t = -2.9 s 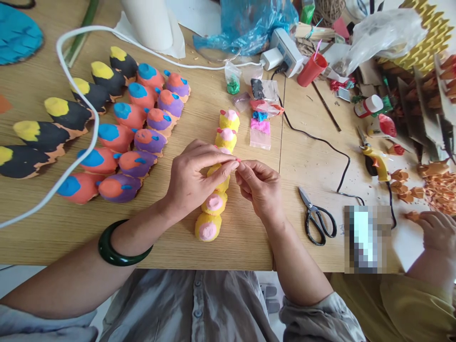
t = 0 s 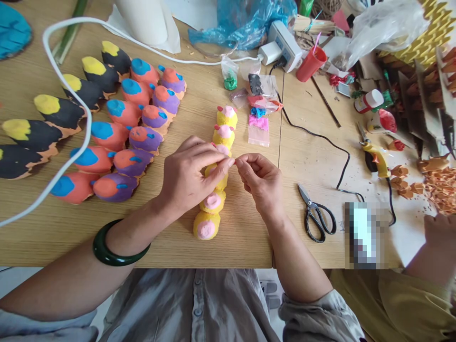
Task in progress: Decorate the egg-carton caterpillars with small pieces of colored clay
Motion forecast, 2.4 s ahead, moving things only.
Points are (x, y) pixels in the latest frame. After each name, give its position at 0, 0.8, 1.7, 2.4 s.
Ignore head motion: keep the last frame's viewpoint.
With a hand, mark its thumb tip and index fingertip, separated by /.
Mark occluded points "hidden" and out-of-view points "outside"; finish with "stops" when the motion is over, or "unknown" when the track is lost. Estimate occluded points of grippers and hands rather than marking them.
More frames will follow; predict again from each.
left hand: (232, 158)/(230, 166) (209, 141)/(202, 124) (213, 148)/(208, 130) (210, 149)/(205, 129)
right hand: (235, 157)/(238, 164) (234, 144)/(236, 151) (229, 145)/(233, 153) (241, 153)/(232, 150)

